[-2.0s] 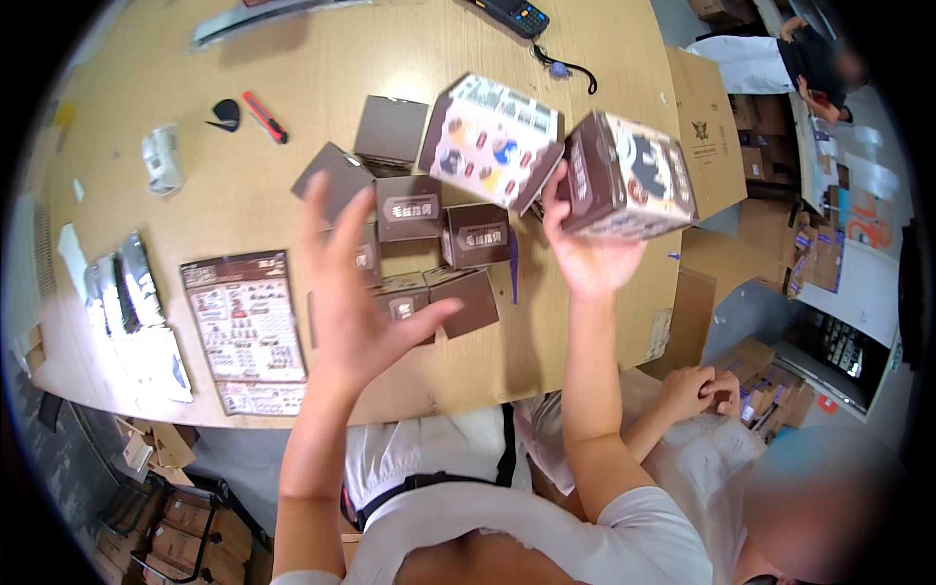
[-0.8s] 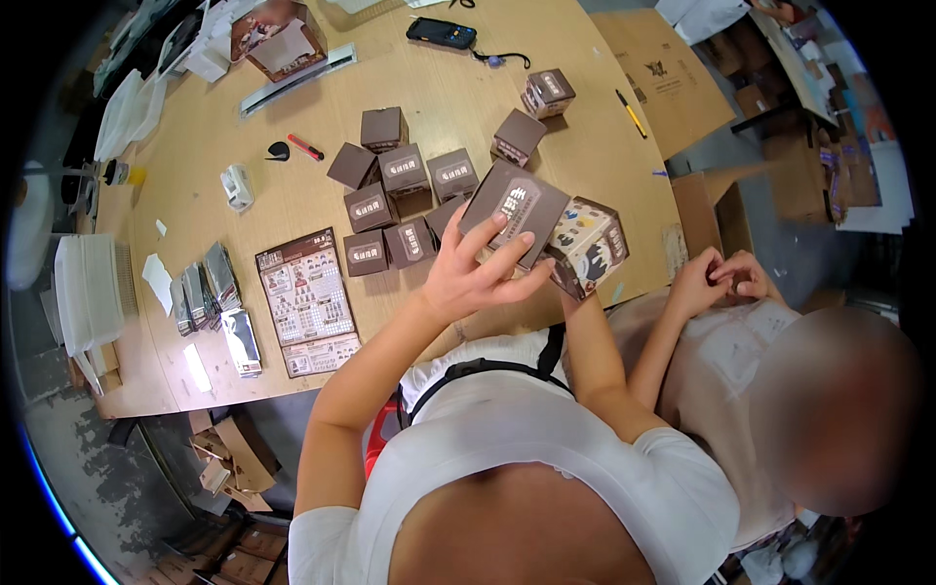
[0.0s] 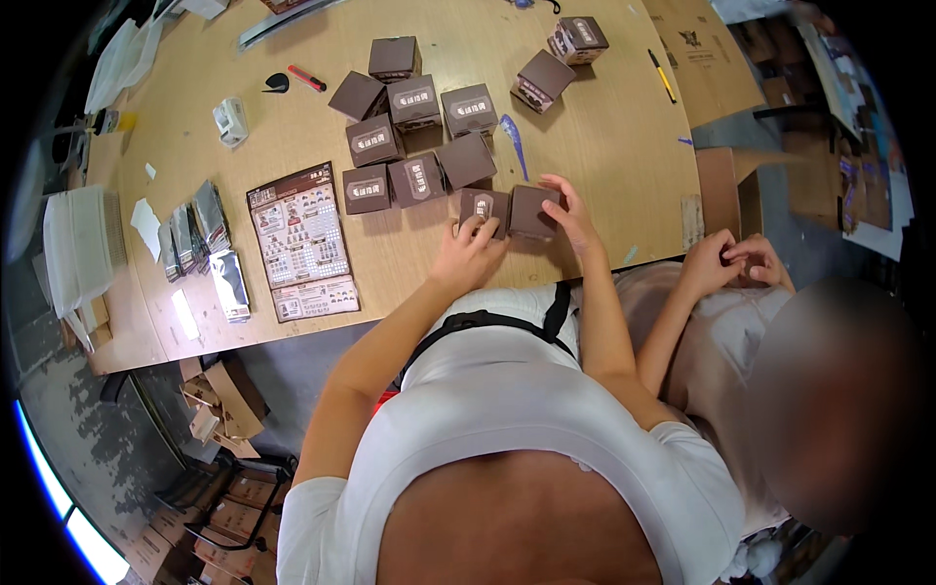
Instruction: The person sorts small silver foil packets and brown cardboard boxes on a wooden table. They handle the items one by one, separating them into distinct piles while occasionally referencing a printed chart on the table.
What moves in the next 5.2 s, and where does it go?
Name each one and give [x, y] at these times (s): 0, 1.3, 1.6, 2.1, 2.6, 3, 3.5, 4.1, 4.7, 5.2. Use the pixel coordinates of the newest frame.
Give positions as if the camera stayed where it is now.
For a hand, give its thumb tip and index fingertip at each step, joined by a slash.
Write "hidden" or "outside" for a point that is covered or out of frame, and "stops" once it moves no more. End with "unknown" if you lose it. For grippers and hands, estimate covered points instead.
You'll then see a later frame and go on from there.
small brown printed cardboard box: [484, 214] [501, 239] [462, 232] [507, 198] [519, 190] [509, 190] [519, 201] [413, 254] [437, 258] [560, 200]
small brown printed cardboard box: [534, 212] [553, 211] [572, 208] [590, 134] [591, 127] stops
left hand: [492, 255]/[509, 239] [484, 259]/[509, 222] [467, 266]/[488, 238] [528, 238]/[543, 216] [483, 254]/[493, 234] [396, 285]/[398, 267] [388, 271]/[384, 262] [392, 270]/[386, 263] [385, 282]/[387, 271] [360, 308]/[361, 293]
right hand: [542, 203]/[545, 175] [558, 189]/[553, 207] [585, 177]/[567, 196] [611, 159]/[588, 163] [538, 155]/[552, 149] [498, 178]/[526, 153] [511, 202]/[536, 169] [423, 290]/[428, 221] [435, 286]/[429, 220] [542, 210]/[557, 172]

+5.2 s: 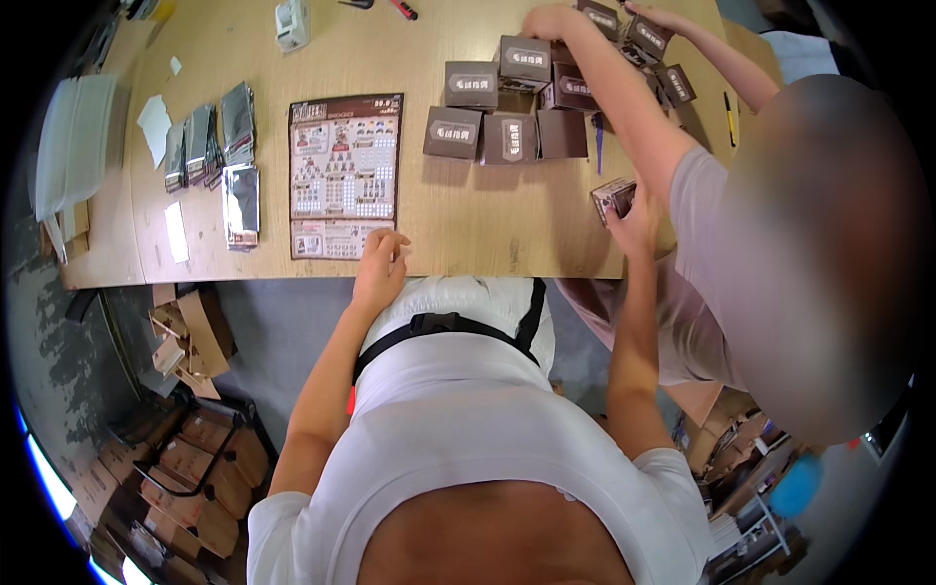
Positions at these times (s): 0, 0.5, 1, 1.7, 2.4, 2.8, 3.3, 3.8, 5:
small brown printed cardboard box: [616, 202] [618, 198] [634, 159] [666, 162] [666, 162] [666, 162] [666, 162] hidden hidden
left hand: [399, 259]/[405, 243] [410, 193]/[408, 154] [399, 213]/[400, 187] [389, 227]/[390, 203] [374, 243]/[376, 220] [375, 243]/[378, 219] [380, 250]/[381, 231] [372, 303]/[368, 283] [218, 243]/[216, 240]
right hand: [609, 208]/[632, 176] [601, 222]/[623, 195] [544, 184]/[534, 149] [470, 158]/[430, 142] [435, 196]/[431, 189] [379, 200]/[362, 192] [546, 146]/[542, 128] [540, 163]/[534, 157] [347, 245]/[349, 229]

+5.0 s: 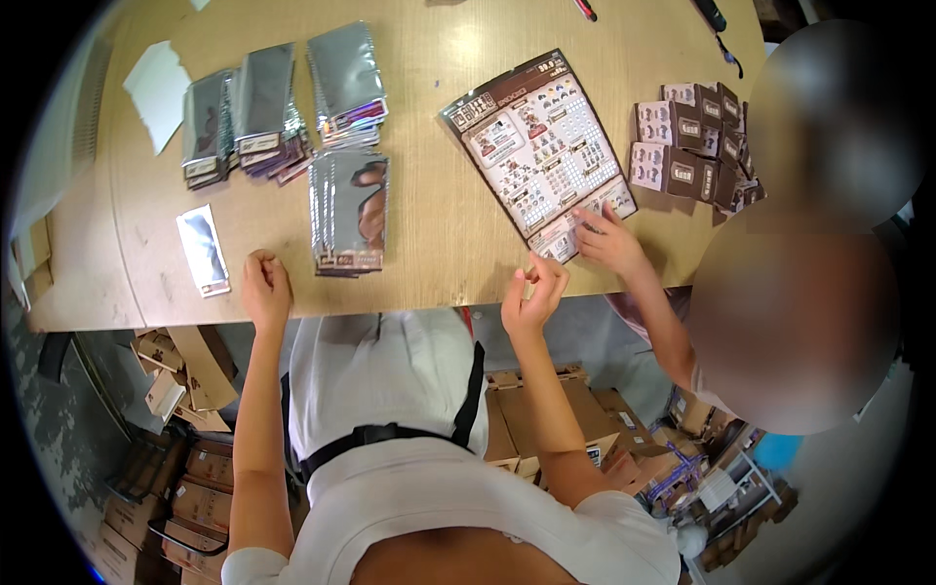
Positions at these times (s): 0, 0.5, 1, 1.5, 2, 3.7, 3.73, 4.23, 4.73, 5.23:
right hand: [521, 270]/[533, 252] [549, 143]/[558, 106] [575, 153]/[579, 124] [548, 181]/[563, 144] [548, 174]/[557, 128] [523, 185]/[534, 150] stops

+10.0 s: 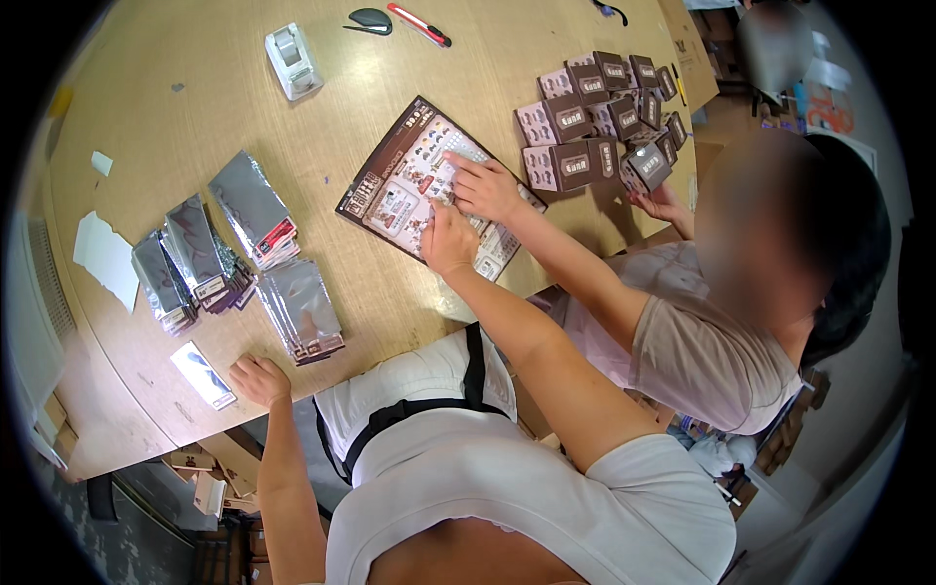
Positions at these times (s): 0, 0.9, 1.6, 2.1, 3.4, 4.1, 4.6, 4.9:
left hand: [256, 360]/[251, 358] [256, 360]/[251, 358] [256, 361]/[250, 360] [247, 364]/[239, 368] [239, 366]/[231, 372] [281, 358]/[278, 365] [570, 106]/[577, 66] [556, 104]/[565, 66]
right hand: [434, 223]/[434, 202] [432, 225]/[434, 202] [429, 226]/[434, 203] [421, 235]/[427, 207] [409, 238]/[412, 213] [400, 242]/[401, 220] [402, 244]/[404, 223] [401, 245]/[403, 229]

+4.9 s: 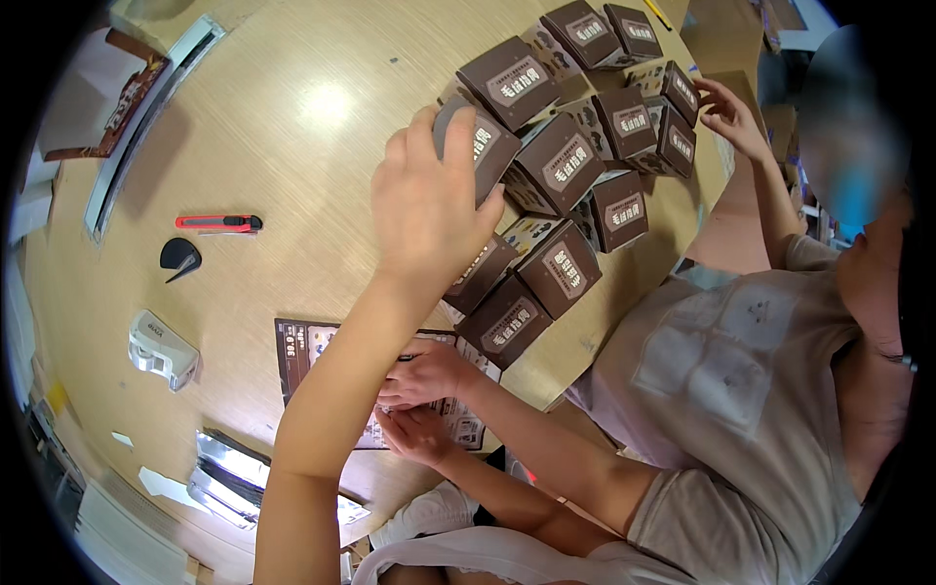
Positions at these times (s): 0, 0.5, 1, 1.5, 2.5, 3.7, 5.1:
silver foil packet: [286, 534] [286, 534] [286, 534] [286, 534] [286, 534] [286, 534] [299, 576]
left hand: [487, 186]/[464, 113] [489, 185]/[471, 114] [485, 185]/[467, 114] [488, 181]/[469, 113] [361, 518]/[343, 515] [299, 549]/[294, 538] [305, 571]/[305, 563]
right hand: [389, 423]/[381, 413] [388, 422]/[381, 416] [386, 423]/[380, 414] [385, 424]/[379, 414] [392, 383]/[393, 375] [319, 514]/[313, 503] [330, 579]/[328, 573]

